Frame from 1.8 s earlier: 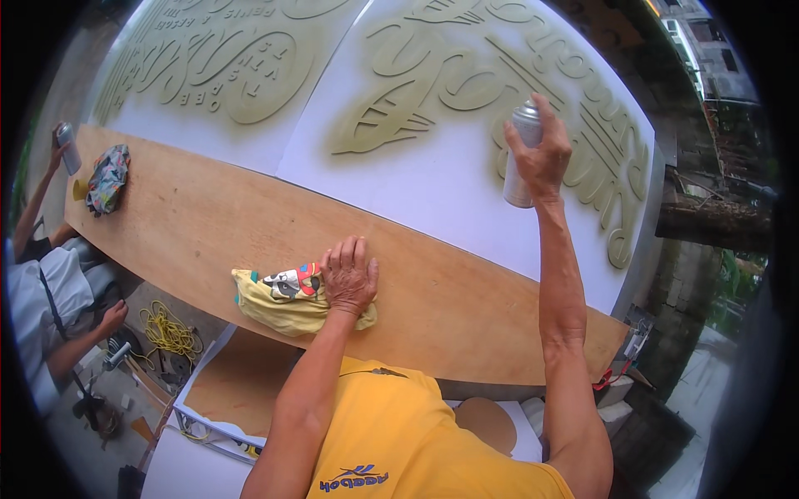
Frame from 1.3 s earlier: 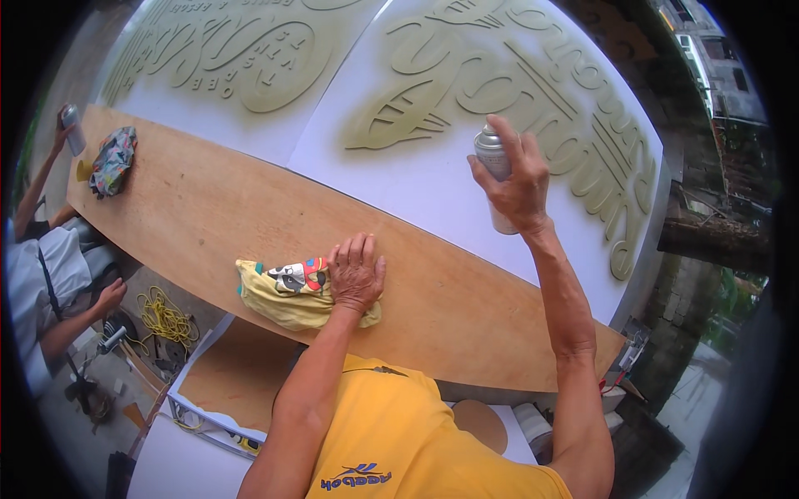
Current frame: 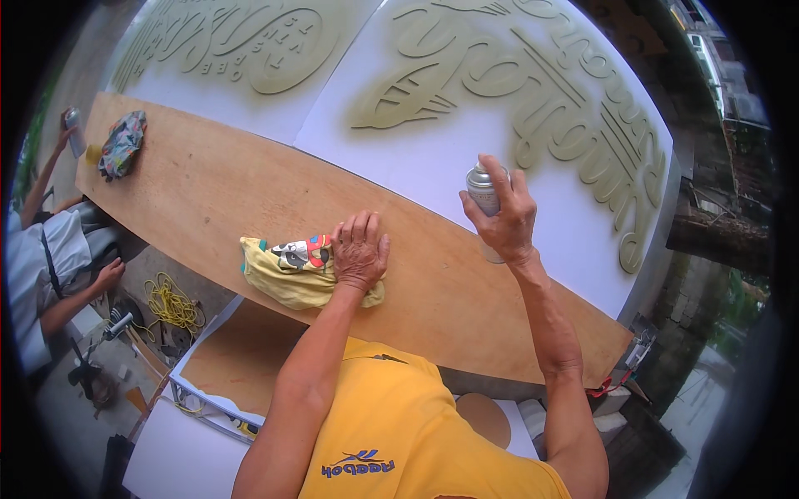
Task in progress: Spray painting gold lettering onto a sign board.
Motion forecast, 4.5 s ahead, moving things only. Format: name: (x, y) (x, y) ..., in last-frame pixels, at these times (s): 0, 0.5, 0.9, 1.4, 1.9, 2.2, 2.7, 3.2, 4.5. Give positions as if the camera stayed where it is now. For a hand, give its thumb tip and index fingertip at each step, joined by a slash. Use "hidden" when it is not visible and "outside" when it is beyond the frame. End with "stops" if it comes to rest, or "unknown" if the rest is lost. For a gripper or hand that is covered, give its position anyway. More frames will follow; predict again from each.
silver spray paint can with red checkered label: (488, 210) (566, 262) (534, 364) (496, 370) (475, 217) (494, 140) (501, 112) (483, 105) (460, 55)
right hand: (468, 194)/(485, 156) (598, 262)/(637, 260) (557, 389)/(580, 356) (527, 395)/(560, 353) (477, 183)/(532, 156) (489, 101)/(531, 79) (494, 80)/(524, 56) (472, 76)/(499, 44) (441, 28)/outside

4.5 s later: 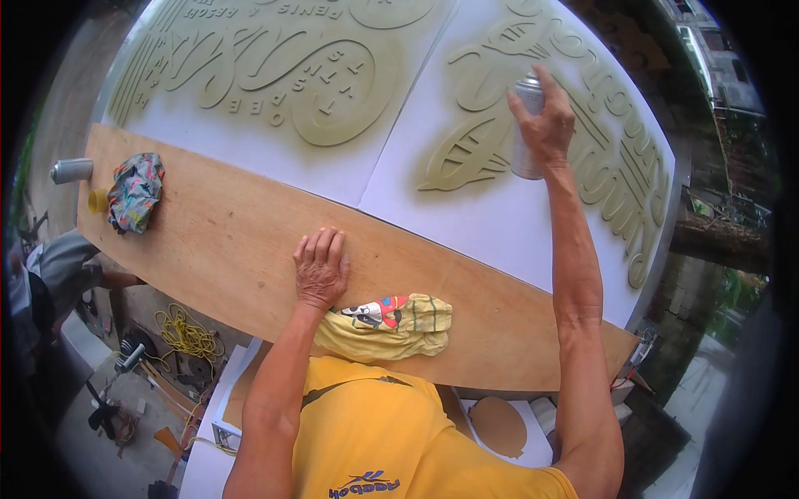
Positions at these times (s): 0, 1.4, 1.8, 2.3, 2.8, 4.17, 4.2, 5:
silver spray paint can with red checkered label: (529, 127) (601, 242) (542, 292) (514, 230) (514, 208) (522, 238) (525, 236) (489, 277)
right hand: (511, 94)/(534, 64) (632, 242)/(617, 204) (582, 275)/(584, 225) (505, 196)/(545, 168) (506, 174)/(539, 144) (509, 212)/(537, 181) (513, 209)/(541, 179) (469, 268)/(483, 236)

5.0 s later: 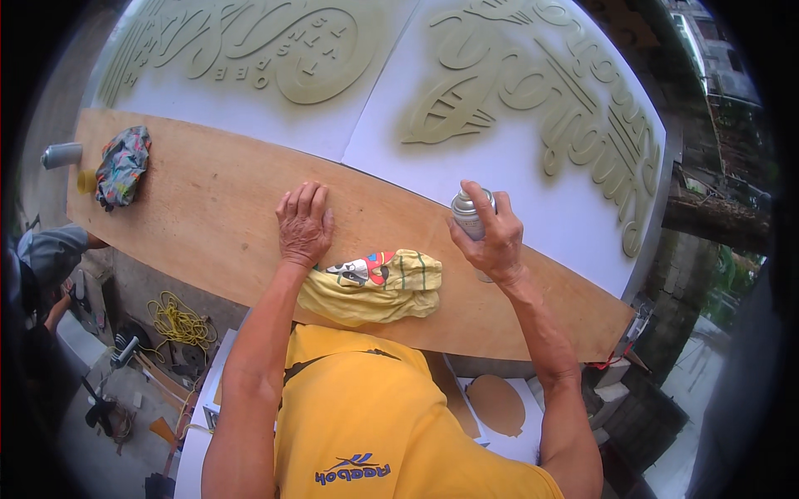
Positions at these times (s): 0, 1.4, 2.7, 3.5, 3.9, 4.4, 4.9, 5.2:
silver spray paint can with red checkered label: (477, 225) (480, 389) (529, 442) (580, 416) (587, 418) (606, 414) (648, 396) (676, 357)
right hand: (455, 217)/(468, 180) (512, 394)/(530, 380) (537, 448)/(541, 448) (587, 419)/(591, 419) (595, 420)/(599, 419) (612, 419)/(617, 415) (654, 404)/(662, 397) (682, 366)/(684, 350)

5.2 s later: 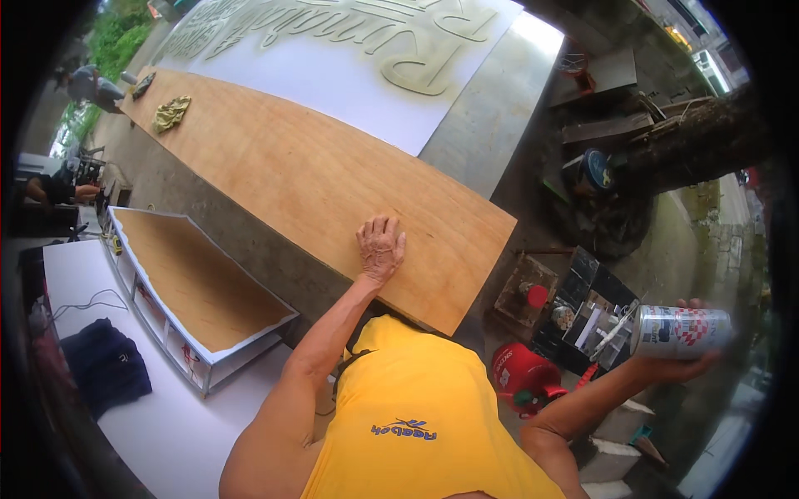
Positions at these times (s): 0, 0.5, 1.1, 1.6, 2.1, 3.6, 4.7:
silver spray paint can with red checkered label: (682, 333) (648, 202) (582, 90) (582, 117) (611, 106) (667, 75) outside
left hand: (405, 240)/(399, 223) (408, 236)/(394, 219) (404, 232)/(385, 222) (394, 233)/(376, 232) (412, 219)/(394, 217) (505, 153)/(511, 172) (501, 141)/(505, 151)
right hand: (708, 353)/(705, 303) (689, 193)/(675, 151) (599, 73)/(585, 39) (584, 106)/(561, 83) (617, 86)/(606, 69) (678, 66)/(663, 63) outside

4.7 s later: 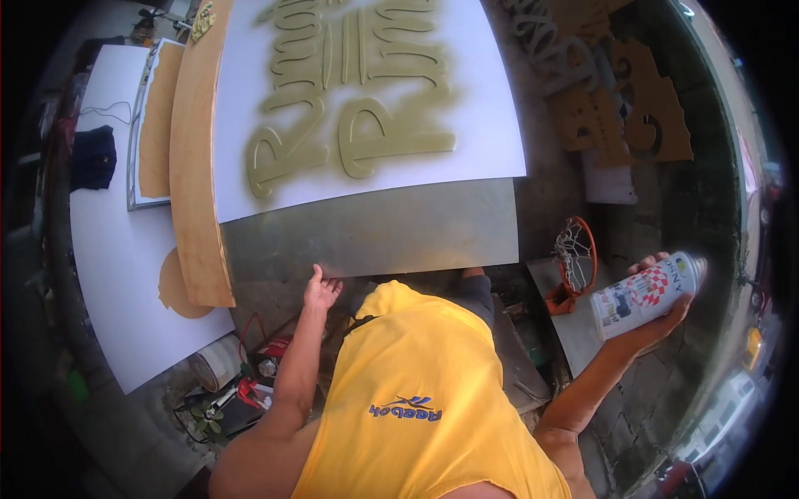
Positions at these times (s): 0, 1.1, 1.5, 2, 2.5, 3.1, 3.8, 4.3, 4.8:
silver spray paint can with red checkered label: (645, 294) (657, 136) (633, 83) (506, 147) (477, 160) (465, 98) (511, 139) (548, 153) (551, 164)
left hand: (313, 262)/(327, 266) (348, 267)/(357, 270) (396, 257)/(405, 268) (407, 270)/(413, 262) (449, 318)/(461, 312) (484, 315)/(499, 309) (474, 313)/(489, 309) (472, 313)/(486, 311) (462, 312)/(475, 312)
right hand: (694, 302)/(688, 264) (688, 117)/(671, 77) (644, 47)/(610, 25) (477, 151)/(448, 109) (448, 163)/(416, 131) (431, 98)/(404, 65) (483, 139)/(451, 109) (526, 154)/(502, 122) (530, 162)/(511, 127)

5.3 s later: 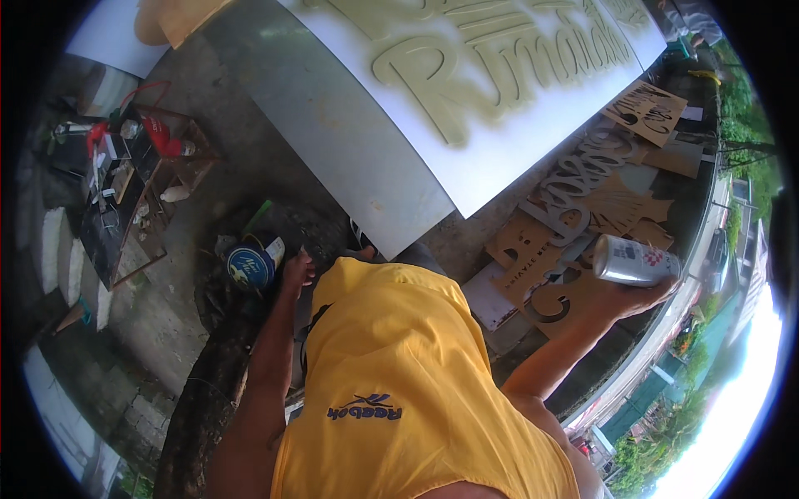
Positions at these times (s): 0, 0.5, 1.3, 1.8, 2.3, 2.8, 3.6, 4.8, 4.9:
silver spray paint can with red checkered label: (637, 262) (626, 267) (600, 274) (618, 224) (533, 198) (524, 207) (580, 214) (575, 128) (584, 149)
left hand: (304, 250)/(310, 260) (303, 228)/(307, 236) (294, 225)/(294, 225) (302, 233)/(304, 236) (307, 260)/(309, 262) (307, 264)/(311, 264) (309, 262)/(309, 263) (357, 287)/(355, 287) (365, 281)/(365, 280)
right hand: (645, 258)/(672, 260) (642, 278)/(636, 247) (666, 279)/(659, 231) (655, 215)/(667, 190) (521, 174)/(555, 145) (512, 184)/(540, 155) (621, 192)/(600, 171) (555, 110)/(570, 79) (566, 131)/(581, 102)

